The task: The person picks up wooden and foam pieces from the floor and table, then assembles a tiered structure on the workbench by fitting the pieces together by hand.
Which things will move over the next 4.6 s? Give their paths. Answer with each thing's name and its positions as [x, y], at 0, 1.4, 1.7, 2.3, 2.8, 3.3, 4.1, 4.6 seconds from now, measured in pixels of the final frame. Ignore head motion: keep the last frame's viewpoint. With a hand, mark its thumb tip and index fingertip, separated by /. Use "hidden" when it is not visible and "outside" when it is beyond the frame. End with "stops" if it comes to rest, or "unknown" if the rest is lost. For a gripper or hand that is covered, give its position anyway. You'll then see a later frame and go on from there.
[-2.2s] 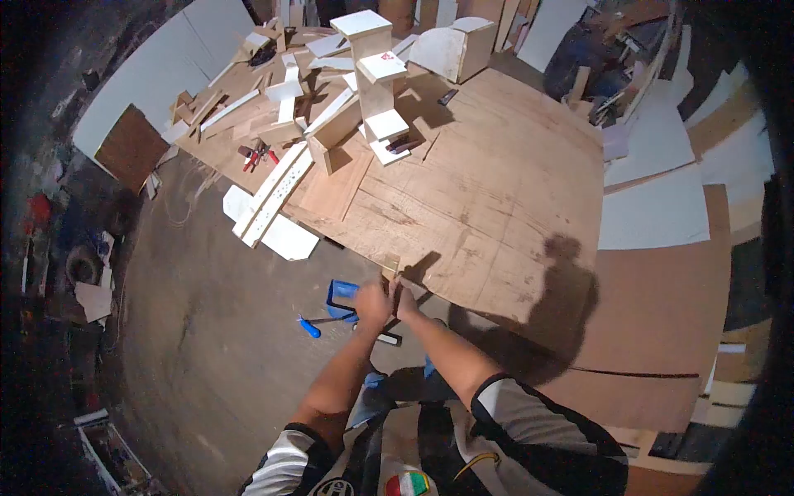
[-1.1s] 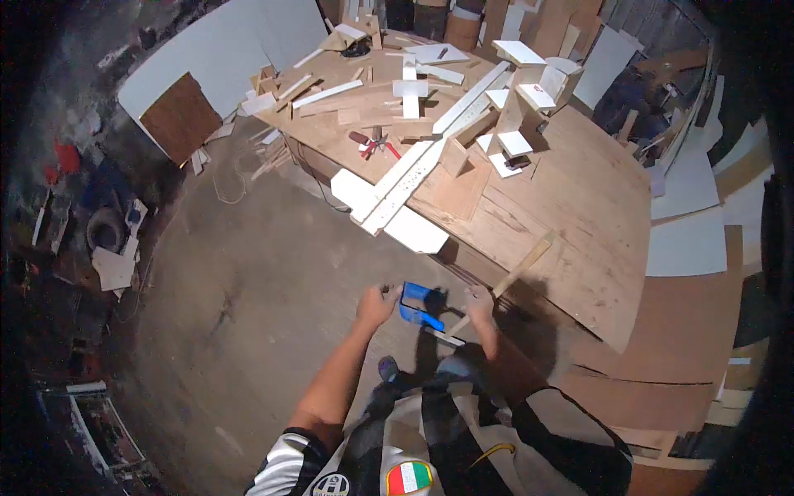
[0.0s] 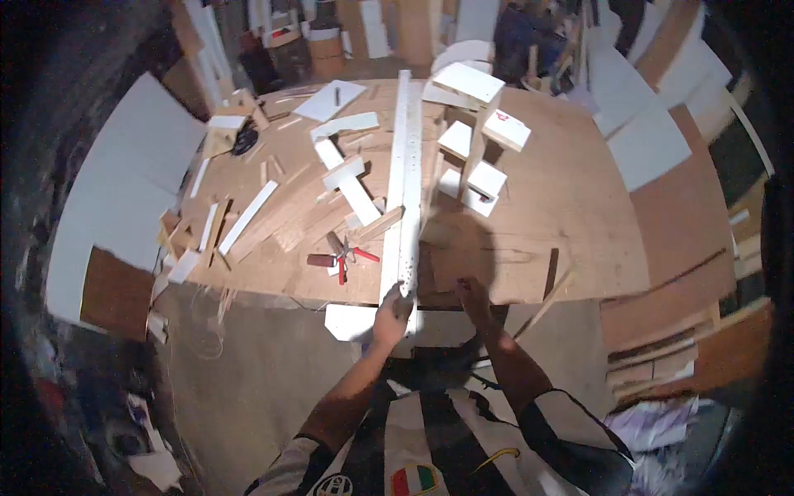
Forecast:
tall tiered shelf with white top: [476, 144] [499, 154] [531, 141] [569, 137] [565, 129] [549, 121] [547, 120] [545, 116]
small dark sanding block: [485, 198] [485, 198] [485, 198] [485, 198] [485, 198] [488, 183] [472, 148] [397, 154]
left hand: [410, 304]/[403, 292] [444, 221]/[438, 209] [474, 194]/[471, 181] [489, 186]/[488, 178] [496, 185]/[495, 180] [491, 184]/[490, 180] [476, 150]/[472, 143] [404, 151]/[399, 147]
right hand: [456, 287]/[461, 281] [508, 175]/[510, 165] [531, 157]/[532, 154] [564, 148]/[565, 150] [559, 134]/[563, 142] [543, 128]/[547, 134] [540, 136]/[551, 137] [400, 152]/[401, 147]

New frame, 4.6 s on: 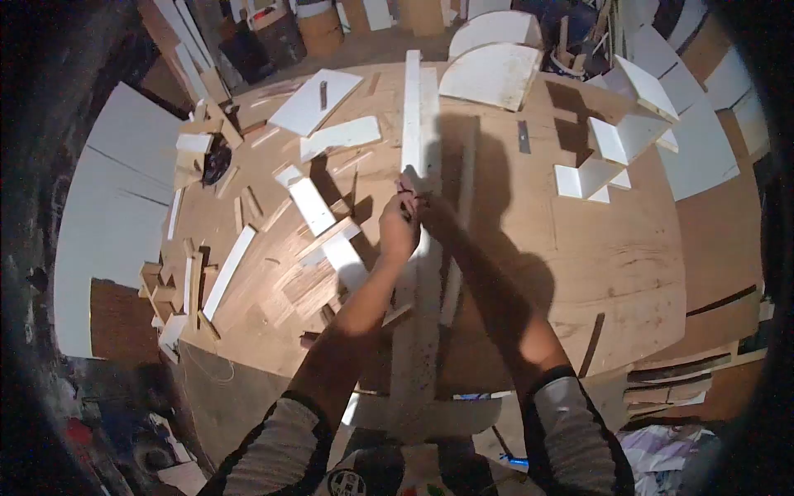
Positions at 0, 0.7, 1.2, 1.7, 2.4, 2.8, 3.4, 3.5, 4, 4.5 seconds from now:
tall white tiered shelf with plywood top: [330, 237] [336, 246] [340, 231] [418, 267] [570, 267] [645, 239] [637, 198] [636, 198] [632, 196] [618, 196]
small dark sanding block: [407, 198] hidden hidden hidden [373, 212] stops
left hand: [418, 206]/[410, 197] [331, 270]/[328, 261] [295, 243]/[305, 232] [328, 227]/[354, 216] [472, 251]/[496, 238] [578, 244]/[582, 250] [593, 217]/[591, 216] [595, 213]/[593, 212] [608, 216]/[603, 209] [596, 220]/[590, 217]
right hand: [412, 200]/[412, 187] [343, 273]/[355, 251] [344, 271]/[355, 218] [474, 296]/[468, 257] [590, 291]/[604, 272] [667, 252]/[673, 247] [646, 207]/[652, 207] [643, 208]/[650, 205] [635, 211]/[640, 209] [624, 213]/[630, 212]

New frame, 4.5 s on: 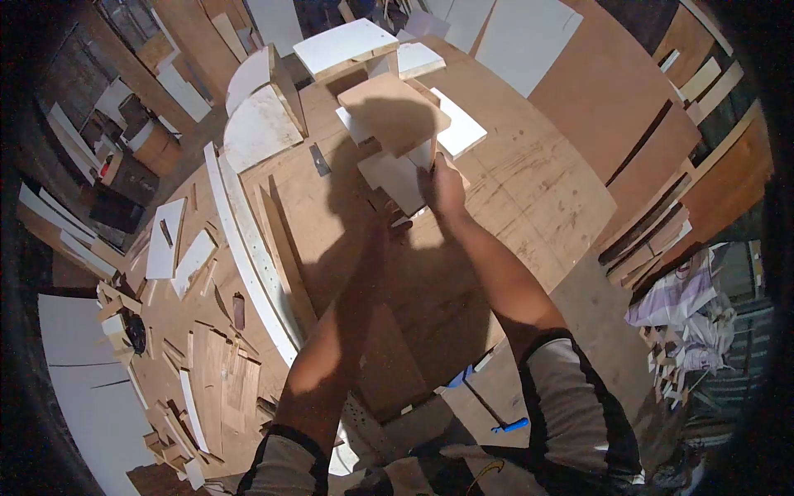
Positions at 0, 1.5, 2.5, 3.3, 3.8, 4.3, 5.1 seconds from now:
small tiered plywood shelf: [166, 455] [166, 455] [166, 455] [169, 455] [180, 445] [175, 445] [192, 477]
left hand: [394, 202]/[396, 197] [288, 376]/[298, 362] outside [166, 476]/[168, 471] [173, 451]/[177, 447] [159, 456]/[162, 449] [180, 487]/[172, 476]
right hand: [423, 171]/[432, 163] [291, 374]/[302, 346] outside [185, 479]/[179, 465] [190, 468]/[193, 465] [198, 467]/[198, 462] outside

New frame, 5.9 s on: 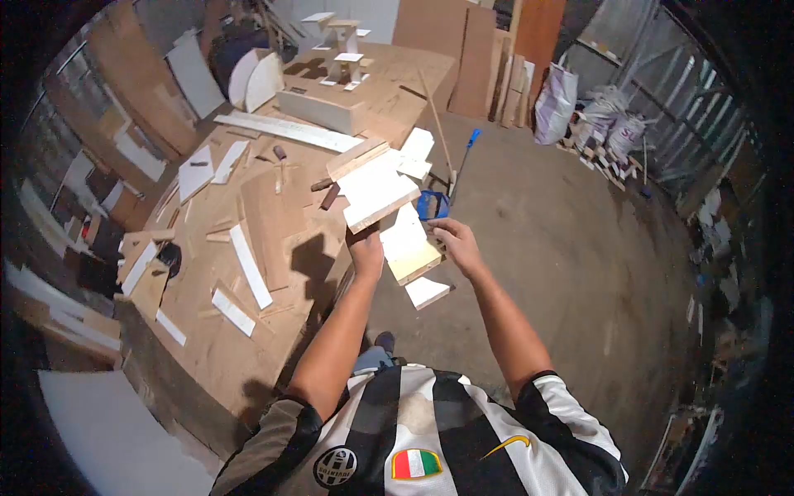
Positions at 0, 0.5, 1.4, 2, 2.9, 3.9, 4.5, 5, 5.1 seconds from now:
small tiered plywood shelf: [391, 217] [462, 164] [568, 136] [560, 86] [535, 52] [481, 25] [449, 24] [412, 31] [405, 33]
left hand: [374, 219]/[367, 212] [448, 198]/[435, 177] [538, 145]/[539, 149] [543, 90]/[542, 93] [526, 54]/[526, 58] [480, 28]/[475, 29] [458, 26]/[452, 28] [420, 30]/[416, 32] [415, 31]/[414, 32]
right hand: [433, 235]/[430, 225] [448, 205]/[483, 179] [563, 163]/[566, 151] [558, 108]/[556, 109] [543, 69]/[539, 71] [487, 37]/[484, 38] [454, 37]/[450, 38] [416, 41]/[413, 41] [408, 44]/[404, 45]

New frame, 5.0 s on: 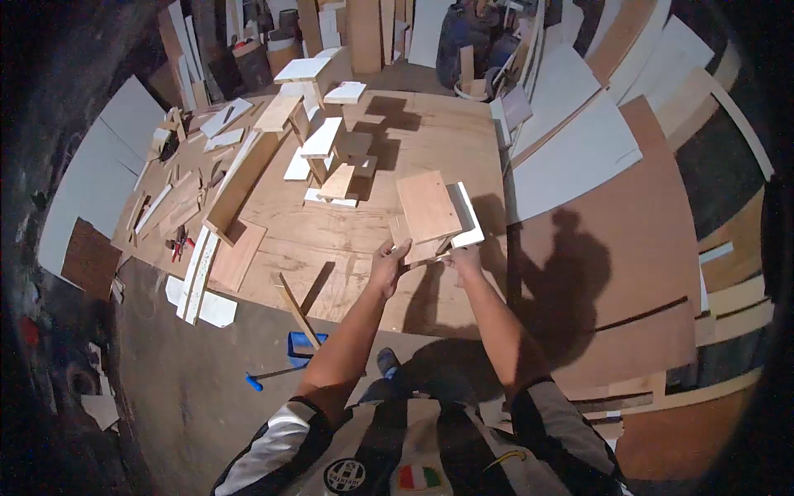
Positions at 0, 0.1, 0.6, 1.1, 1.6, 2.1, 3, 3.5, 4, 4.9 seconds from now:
small tiered plywood shelf: [432, 224] [427, 213] [399, 184] [390, 178] [384, 171] [380, 176] stops
left hand: [409, 242]/[410, 236] [407, 231]/[406, 231] [396, 199]/[398, 199] [386, 189]/[386, 190] [385, 182]/[386, 192] [382, 196]/[388, 198] [308, 307]/[314, 305] [231, 383]/[240, 380] [179, 378]/[189, 378] [115, 342]/[123, 344]
right hand: [451, 245]/[452, 239] [446, 234]/[447, 227] [423, 194]/[424, 187] [397, 186]/[403, 181] [391, 179]/[397, 174] [401, 186]/[406, 175] [321, 299]/[325, 282] [237, 372]/[238, 355] [186, 368]/[189, 354] [120, 338]/[125, 329]

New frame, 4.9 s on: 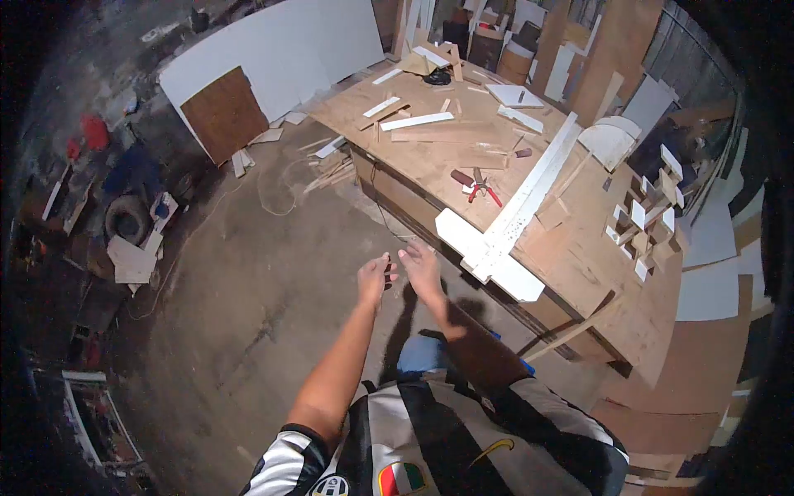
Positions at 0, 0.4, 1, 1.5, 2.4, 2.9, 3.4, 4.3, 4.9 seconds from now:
left hand: [386, 255]/[391, 262] [355, 193]/[360, 200] [321, 133]/[325, 138] [296, 104]/[302, 108] [312, 65]/[313, 70] [321, 48]/[323, 55] [344, 43]/[345, 50] [395, 24]/[396, 30] [427, 37]/[428, 41]
right hand: [402, 254]/[411, 244] [370, 195]/[380, 188] [324, 125]/[327, 128] [302, 102]/[311, 102] [318, 70]/[324, 72] [324, 52]/[332, 54] [342, 40]/[349, 44] [395, 29]/[400, 32] [425, 42]/[426, 48]

